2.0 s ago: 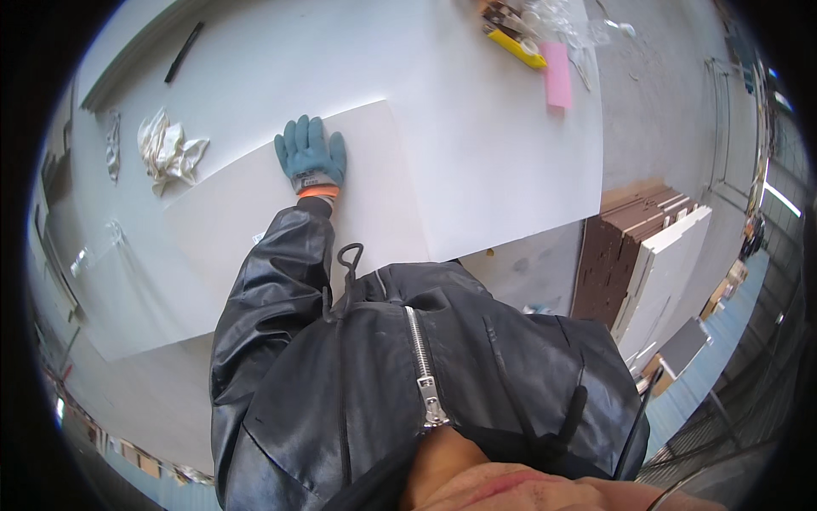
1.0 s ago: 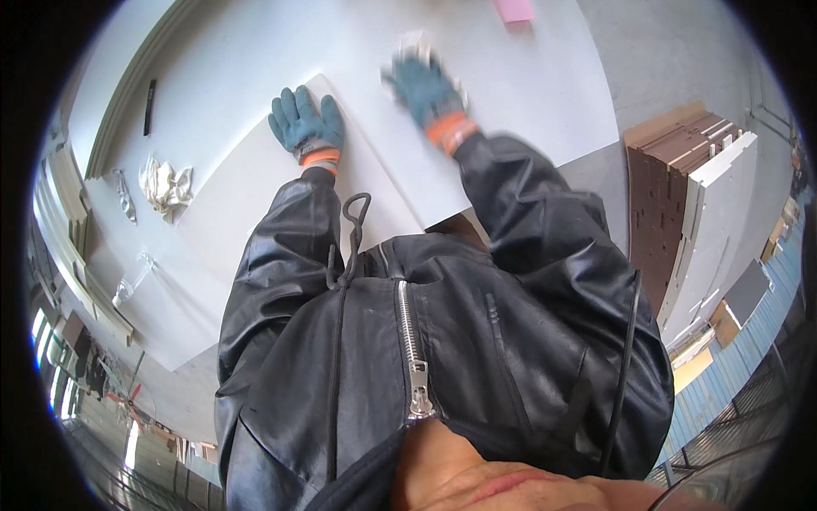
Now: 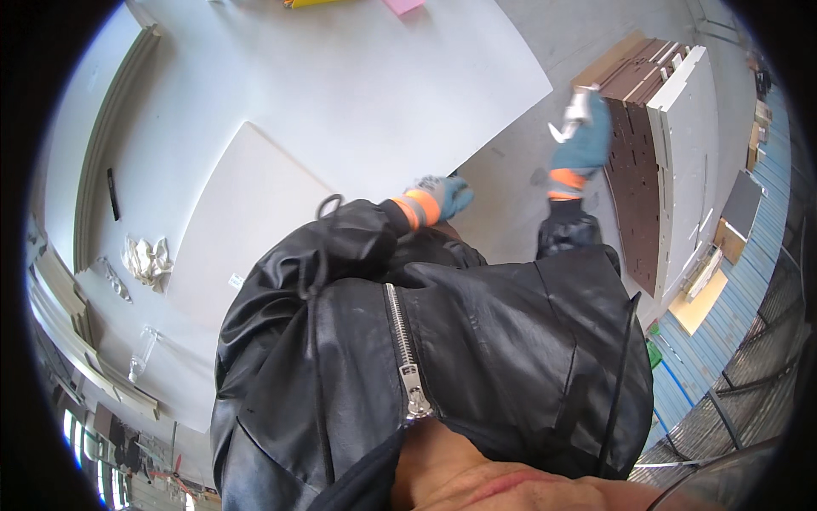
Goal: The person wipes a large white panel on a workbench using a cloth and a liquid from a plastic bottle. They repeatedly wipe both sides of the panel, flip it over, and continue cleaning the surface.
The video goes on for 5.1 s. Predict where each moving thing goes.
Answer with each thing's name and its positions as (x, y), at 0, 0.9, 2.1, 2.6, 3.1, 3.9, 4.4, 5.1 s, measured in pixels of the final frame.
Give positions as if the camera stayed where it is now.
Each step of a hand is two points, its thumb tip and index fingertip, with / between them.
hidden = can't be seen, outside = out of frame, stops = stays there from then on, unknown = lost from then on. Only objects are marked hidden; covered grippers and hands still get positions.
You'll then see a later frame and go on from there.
large white panel: (249, 230) (249, 230) (249, 230) (249, 230) (249, 230) (268, 238) (233, 269) (223, 299)
small white rag: (574, 115) (483, 57) (237, 77) (466, 70) (581, 106) (441, 34) stops
large cream-white cloth: (147, 259) (147, 259) (147, 259) (147, 259) (147, 259) (147, 259) (147, 242) (101, 300)
left hand: (468, 199)/(461, 195) (279, 159)/(254, 151) (286, 154)/(262, 146) (291, 150)/(266, 140) (304, 135)/(282, 122) (231, 235)/(214, 245) (157, 231)/(150, 266) (88, 315)/(86, 309)
right hand: (574, 121)/(578, 98) (469, 78)/(464, 70) (257, 76)/(240, 73) (563, 223)/(562, 219) (599, 92)/(588, 91) (362, 113)/(347, 82) (290, 185)/(275, 162) (290, 180)/(277, 160)

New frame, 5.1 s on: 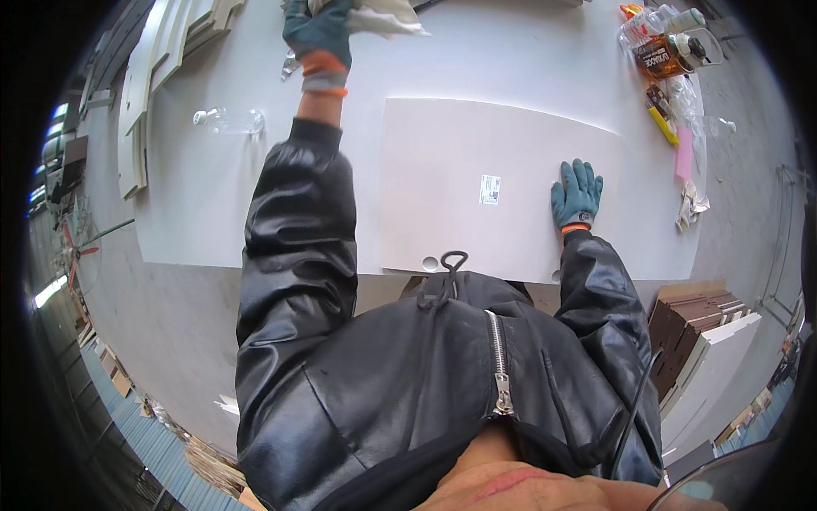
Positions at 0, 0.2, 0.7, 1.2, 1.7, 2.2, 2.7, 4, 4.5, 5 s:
large cream-white cloth: (377, 15) (408, 91) (429, 172) (418, 161) (408, 165) (404, 187) (417, 210) (336, 206) (339, 191) (402, 184)
left hand: outside (363, 93)/(383, 81) (391, 203)/(388, 206) (396, 196)/(397, 200) (407, 211)/(404, 199) (403, 177)/(395, 188) (416, 208)/(421, 194) (326, 198)/(348, 201) (318, 189)/(345, 184) (258, 118)/(216, 126)
right hand: (557, 184)/(566, 165) (551, 180)/(560, 160) (482, 195)/(482, 169) (436, 223)/(419, 195) (422, 167)/(426, 158) (410, 209)/(421, 183) (420, 179)/(404, 198) (330, 210)/(338, 209) (329, 197)/(335, 189) (406, 178)/(409, 171)

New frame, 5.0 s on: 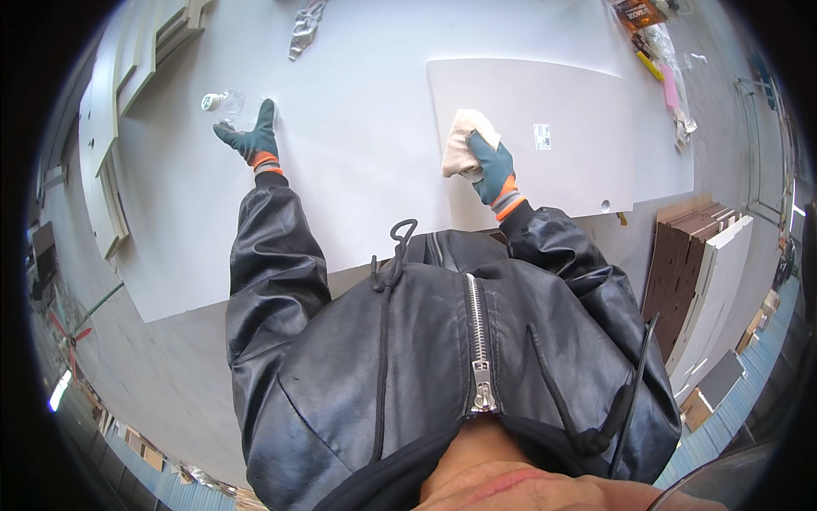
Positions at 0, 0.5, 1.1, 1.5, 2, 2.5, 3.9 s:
large cream-white cloth: (466, 142) (465, 134) (487, 114) (520, 122) (532, 120) (531, 129) (470, 149)
clear plastic bottle: (239, 109) (253, 101) (457, 175) (510, 183) (545, 179) (551, 190) (457, 217)
left hand: (271, 104)/(217, 124) (257, 90)/(242, 84) (454, 158)/(460, 170) (504, 152)/(510, 170) (532, 152)/(540, 154) (538, 162)/(541, 170) (453, 196)/(463, 191)
right hand: (472, 135)/(467, 129) (472, 129)/(465, 123) (506, 111)/(483, 114) (543, 115)/(514, 124) (551, 114)/(526, 126) (550, 115)/(522, 128) (483, 129)/(461, 146)

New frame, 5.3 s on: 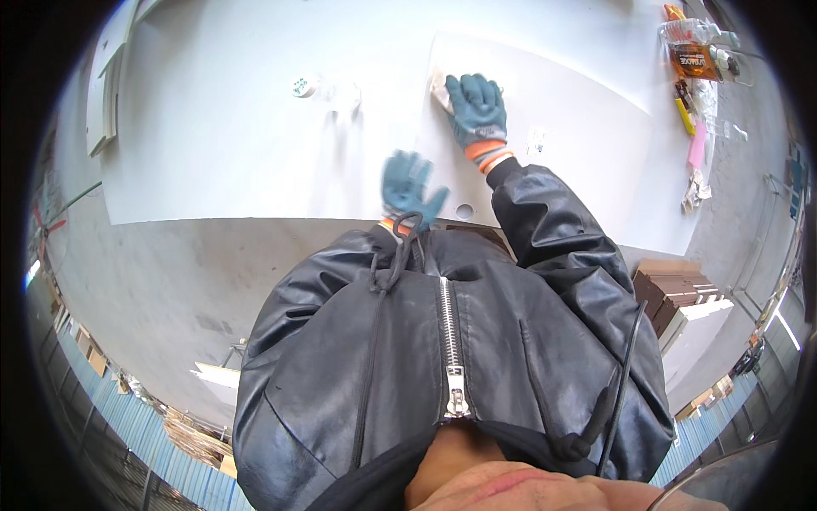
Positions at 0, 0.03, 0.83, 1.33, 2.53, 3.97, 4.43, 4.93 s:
large cream-white cloth: (449, 91) (445, 99) (427, 71) (439, 50) (430, 37) (414, 127) (406, 202) (409, 122)
left hand: (444, 189)/(426, 160) (450, 195)/(438, 165) (461, 208)/(461, 181) (463, 206)/(461, 179) (457, 207)/(456, 181) (499, 228)/(482, 196) (501, 224)/(483, 192) (489, 217)/(489, 196)
right hand: (452, 107)/(448, 81) (452, 115)/(446, 91) (442, 79)/(424, 61) (446, 59)/(433, 39) (448, 49)/(427, 34) (418, 148)/(392, 143) (424, 192)/(397, 195) (417, 140)/(398, 129)

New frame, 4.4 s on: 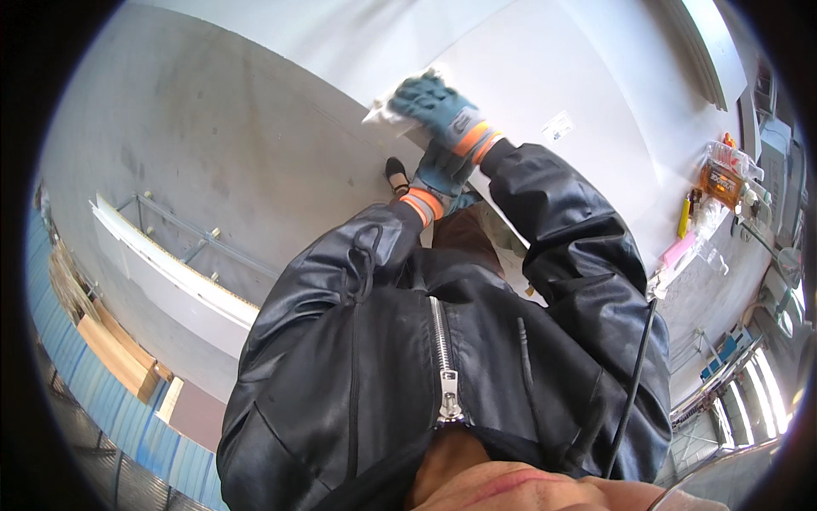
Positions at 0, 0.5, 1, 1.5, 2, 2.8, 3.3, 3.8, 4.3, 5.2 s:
large cream-white cloth: (398, 107) (458, 40) (536, 3) (520, 6) (530, 3) (494, 22) (407, 85) (578, 46) (566, 65) (467, 168)
left hand: (471, 194)/(475, 151) (467, 177)/(481, 156) (452, 173)/(467, 159) (469, 179)/(478, 156) (476, 176)/(474, 165) (449, 156)/(453, 165) (474, 179)/(479, 157) (476, 194)/(489, 151) (430, 173)/(432, 154) (447, 84)/(430, 60)
right hand: (422, 109)/(395, 95) (451, 60)/(442, 38) (524, 9)/outside (518, 17)/(509, 0) (529, 12)/outside (488, 40)/(479, 22) (423, 98)/(402, 84) (580, 59)/(572, 41) (570, 83)/(566, 63) (482, 187)/(476, 170)

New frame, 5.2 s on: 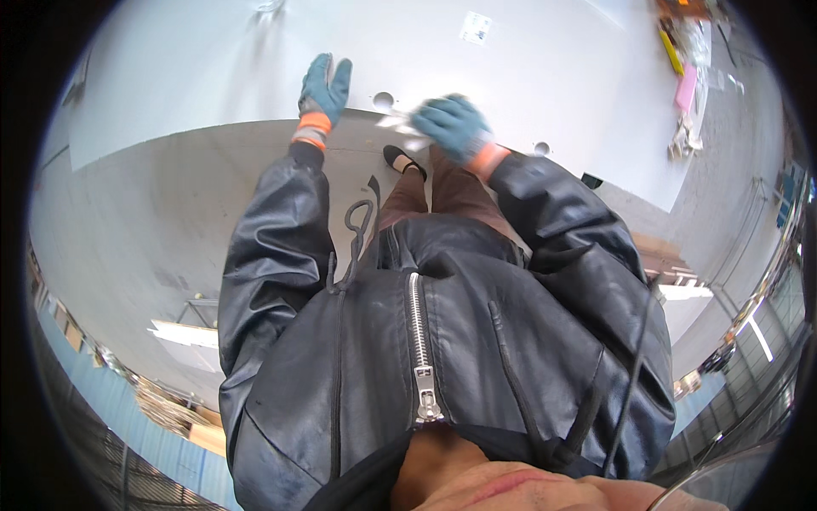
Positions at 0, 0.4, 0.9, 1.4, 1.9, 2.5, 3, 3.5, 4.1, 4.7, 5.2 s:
large cream-white cloth: (408, 123) (404, 124) (301, 88) (657, 133) (480, 75) (575, 153) (592, 116) (593, 115) (612, 35) stops
left hand: (345, 66)/(323, 57) (331, 50)/(325, 49) (371, 61)/(329, 59) (358, 88)/(312, 63) (391, 65)/(366, 28) (503, 102)/(515, 76) (495, 105)/(514, 85) (496, 106)/(515, 82) (493, 110)/(513, 87) stops
right hand: (434, 131)/(416, 119) (421, 135)/(400, 127) (339, 115)/(330, 107) (648, 142)/(652, 131) (469, 79)/(472, 68) (571, 161)/(579, 154) (584, 119)/(594, 114) (584, 118)/(593, 108) (598, 25)/(610, 26) (610, 36)/(617, 32) (611, 49)/(615, 41)

